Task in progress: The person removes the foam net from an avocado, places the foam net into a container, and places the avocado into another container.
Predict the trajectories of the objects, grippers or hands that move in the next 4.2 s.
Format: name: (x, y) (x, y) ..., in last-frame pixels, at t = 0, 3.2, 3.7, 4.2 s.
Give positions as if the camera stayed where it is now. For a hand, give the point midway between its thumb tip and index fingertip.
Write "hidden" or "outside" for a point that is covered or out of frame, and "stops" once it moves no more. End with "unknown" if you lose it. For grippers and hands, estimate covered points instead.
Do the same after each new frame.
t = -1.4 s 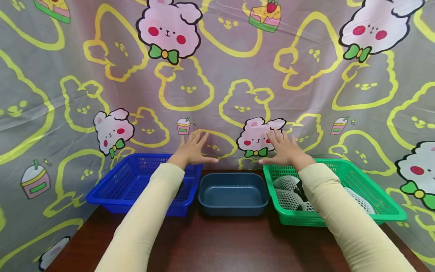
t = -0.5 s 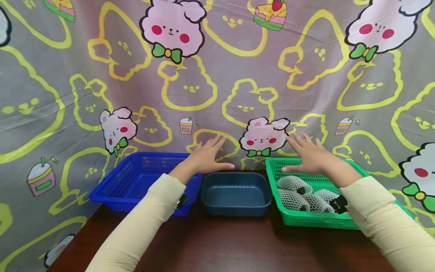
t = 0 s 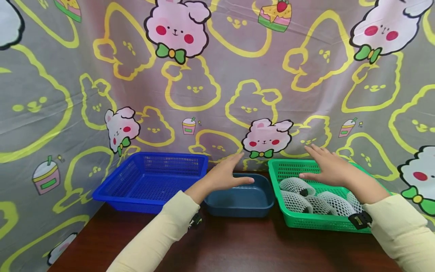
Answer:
white foam net: (355, 202) hidden hidden (353, 182)
dark green avocado: (355, 203) hidden hidden (354, 184)
left hand: (249, 166) (284, 204) stops

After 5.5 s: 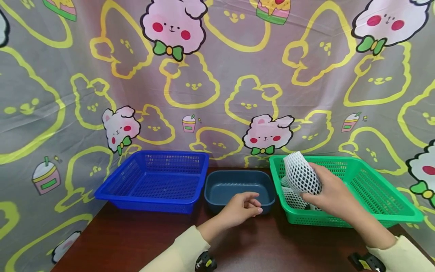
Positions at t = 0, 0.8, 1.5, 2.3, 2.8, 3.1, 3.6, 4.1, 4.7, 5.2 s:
white foam net: (302, 175) (269, 198) (247, 221) (240, 231) (241, 232) (244, 231) stops
dark green avocado: (304, 178) (272, 201) (250, 223) (243, 232) (243, 232) (245, 232) (247, 232) (246, 233) (245, 233) (242, 233)
left hand: (262, 203) (239, 210) (224, 216) (221, 223) (223, 226) (224, 225) (227, 225) (230, 230) (232, 236) (231, 238)
right hand: (303, 179) (270, 202) (250, 224) (242, 234) (244, 233) (248, 232) (251, 234) stops

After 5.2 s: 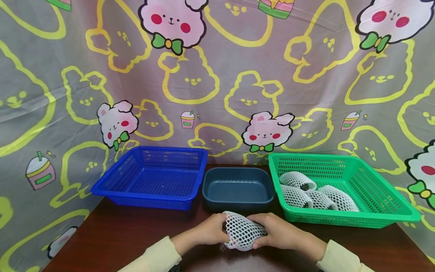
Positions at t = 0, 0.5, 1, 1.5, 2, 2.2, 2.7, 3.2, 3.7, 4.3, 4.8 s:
white foam net: (243, 230) (242, 230) (241, 229) (242, 230) (241, 230) (241, 230) (247, 222) (249, 202) (235, 179) (225, 180) (218, 184)
dark green avocado: (240, 230) (236, 230) (231, 229) (229, 228) (228, 228) (227, 228) (220, 226) (212, 221) (212, 223) stops
left hand: (229, 235) (228, 235) (227, 231) (226, 231) (227, 231) (226, 229) (220, 227) (210, 222) (209, 225) stops
right hand: (247, 234) (250, 233) (252, 230) (248, 232) (244, 231) (245, 229) (252, 216) (255, 199) (241, 182) (229, 184) (225, 187)

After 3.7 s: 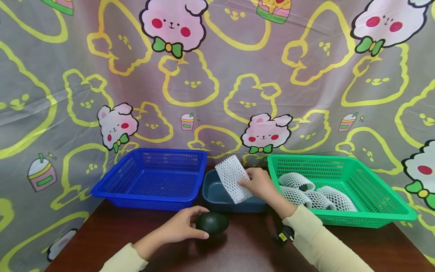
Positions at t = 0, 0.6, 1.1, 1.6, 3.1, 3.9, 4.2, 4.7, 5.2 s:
white foam net: (235, 179) (226, 180) (219, 185) (219, 187) (226, 186) stops
dark green avocado: (212, 224) (211, 225) (212, 226) (211, 226) (206, 212) (178, 179) (166, 173) (147, 171) (135, 180)
left hand: (209, 225) (208, 227) (208, 227) (208, 227) (202, 212) (173, 180) (161, 174) (144, 172) (130, 183)
right hand: (240, 183) (229, 185) (225, 188) (222, 195) (215, 183) (196, 189) stops

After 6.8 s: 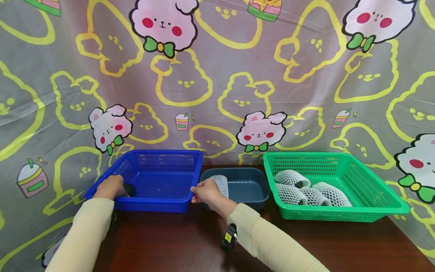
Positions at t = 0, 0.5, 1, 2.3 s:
right hand: (190, 190) (190, 189) (201, 181) (269, 179)

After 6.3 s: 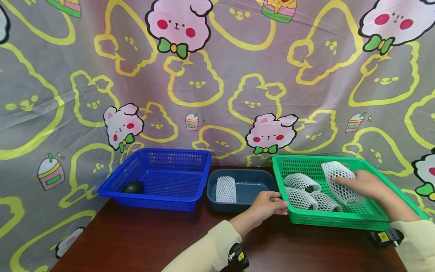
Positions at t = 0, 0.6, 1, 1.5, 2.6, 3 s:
avocado in white foam net: (342, 182) (325, 175) (308, 177) (284, 190) (246, 220) (240, 226)
left hand: (288, 201) (278, 202) (265, 200) (248, 201) (220, 213) (219, 216)
right hand: (344, 177) (324, 174) (308, 177) (283, 189) (247, 222) (241, 227)

